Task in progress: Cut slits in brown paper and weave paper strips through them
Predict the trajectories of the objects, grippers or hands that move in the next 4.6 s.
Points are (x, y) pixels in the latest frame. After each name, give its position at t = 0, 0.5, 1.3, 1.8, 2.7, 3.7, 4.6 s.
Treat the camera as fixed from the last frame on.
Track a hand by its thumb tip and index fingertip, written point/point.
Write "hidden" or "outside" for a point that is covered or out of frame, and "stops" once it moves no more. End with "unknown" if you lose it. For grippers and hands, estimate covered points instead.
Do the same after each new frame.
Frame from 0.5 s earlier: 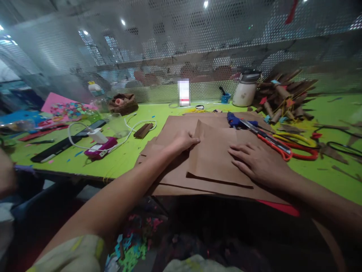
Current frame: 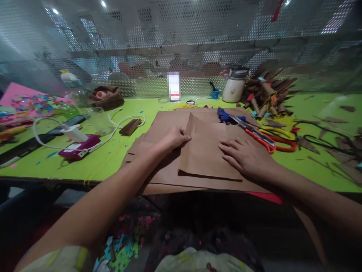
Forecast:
brown paper sheet: (208, 149) (206, 144) (212, 142) (211, 148) (220, 164) (219, 168) (197, 167)
left hand: (190, 139)/(184, 140) (193, 130)/(187, 129) (195, 126)/(183, 128) (191, 127)/(193, 126) (193, 132)/(198, 126) (204, 140)/(194, 140) (193, 141)/(198, 140)
right hand: (224, 155)/(218, 147) (224, 142)/(223, 132) (233, 122)/(230, 126) (228, 129)/(224, 128) (240, 133)/(234, 123) (245, 141)/(241, 141) (230, 161)/(223, 160)

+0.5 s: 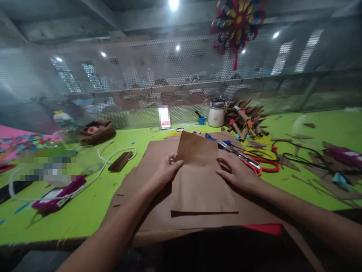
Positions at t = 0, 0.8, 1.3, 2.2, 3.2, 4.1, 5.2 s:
brown paper sheet: (201, 175) (205, 174) (205, 181) (215, 200) (216, 204) (194, 203) (198, 205)
left hand: (186, 163)/(180, 162) (187, 160)/(176, 163) (184, 162)/(185, 160) (185, 168)/(189, 161) (197, 174)/(187, 175) (188, 172)/(192, 170) (207, 187)/(211, 177)
right hand: (218, 171)/(215, 161) (220, 154)/(219, 157) (217, 159)/(215, 158) (228, 166)/(222, 155) (236, 171)/(232, 171) (225, 194)/(219, 192) (232, 214)/(224, 209)

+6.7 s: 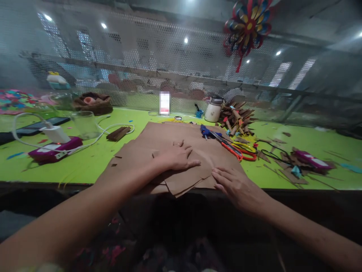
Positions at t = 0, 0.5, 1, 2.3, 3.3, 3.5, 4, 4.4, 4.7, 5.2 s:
red and black utility knife: (230, 148) (230, 148) (230, 148) (226, 143) (235, 157) (238, 164) (238, 165) (238, 167) (234, 166) (231, 167)
brown paper sheet: (186, 173) (184, 167) (181, 163) (191, 152) (198, 154) (199, 155) stops
left hand: (200, 163)/(194, 152) (185, 149)/(177, 151) (186, 139)/(184, 138) (201, 167)/(201, 165) (198, 172)/(201, 158) (200, 172)/(201, 159) (203, 159)/(202, 159) (202, 160)/(205, 158) stops
right hand: (217, 184)/(210, 176) (215, 186)/(209, 177) (218, 168)/(212, 165) (224, 144)/(230, 147) (240, 162)/(231, 159) (245, 168)/(233, 162) (241, 170)/(230, 163) (247, 172)/(234, 165) (239, 171)/(228, 164) (237, 172)/(226, 167)

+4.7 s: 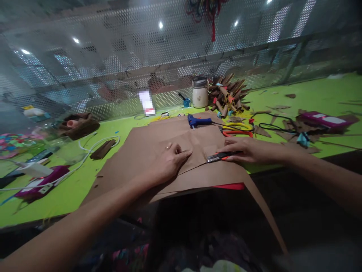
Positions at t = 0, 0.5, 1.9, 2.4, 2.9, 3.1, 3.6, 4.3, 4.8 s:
red and black utility knife: (222, 156) (218, 160) (205, 171) (202, 172) (195, 176) (194, 179) (183, 185) (220, 133) (220, 140)
brown paper sheet: (187, 151) (182, 154) (161, 180) (157, 181) (156, 183) (153, 185) (151, 187) (151, 176) (149, 208)
left hand: (187, 158)/(193, 153) (187, 159)/(193, 155) (181, 159)/(186, 158) (179, 161)/(184, 161) (179, 161)/(185, 160) (180, 161)/(185, 160) (180, 161)/(185, 161) (178, 166)/(183, 149) (177, 166)/(183, 152)
right hand: (229, 160)/(216, 155) (225, 163)/(214, 159) (213, 177)/(207, 168) (206, 179)/(204, 170) (200, 182)/(201, 174) (201, 184)/(201, 176) (191, 189)/(194, 182) (216, 137)/(217, 135) (191, 154)/(195, 150)

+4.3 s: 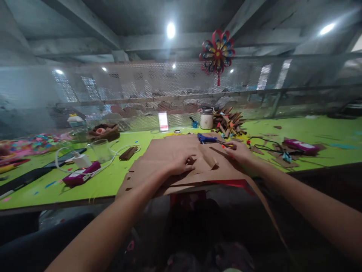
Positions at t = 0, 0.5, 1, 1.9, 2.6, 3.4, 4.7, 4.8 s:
red and black utility knife: (227, 145) (220, 157) stops
brown paper sheet: (189, 159) (189, 173) stops
small brown paper rectangle: (208, 157) (208, 158) (200, 161) (201, 156) (203, 157) (197, 151) (182, 146) (183, 146)
left hand: (194, 168)/(197, 156) (194, 167)/(198, 158) (182, 146)/(190, 148) (189, 157)/(191, 156) (186, 153)/(190, 155) (185, 150)/(191, 159) (183, 151)/(185, 148) (183, 151)/(185, 147)
right hand: (224, 148)/(224, 147) (208, 156)/(209, 155) (212, 155)/(217, 153) (216, 152)/(221, 154) (219, 152)/(222, 154) (212, 153)/(216, 151) (234, 149)/(233, 150) (236, 152)/(233, 152)

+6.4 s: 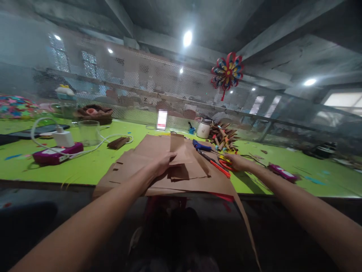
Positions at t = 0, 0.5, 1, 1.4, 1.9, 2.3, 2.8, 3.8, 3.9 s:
scissors with red and yellow handles: (225, 161) (227, 169) (232, 188) (214, 191) (213, 200) (210, 204) stops
left hand: (179, 155)/(181, 155) (178, 152)/(181, 150) (175, 146)/(176, 146) (177, 148)/(177, 148) (184, 152)/(186, 151) (183, 154)/(186, 151) stops

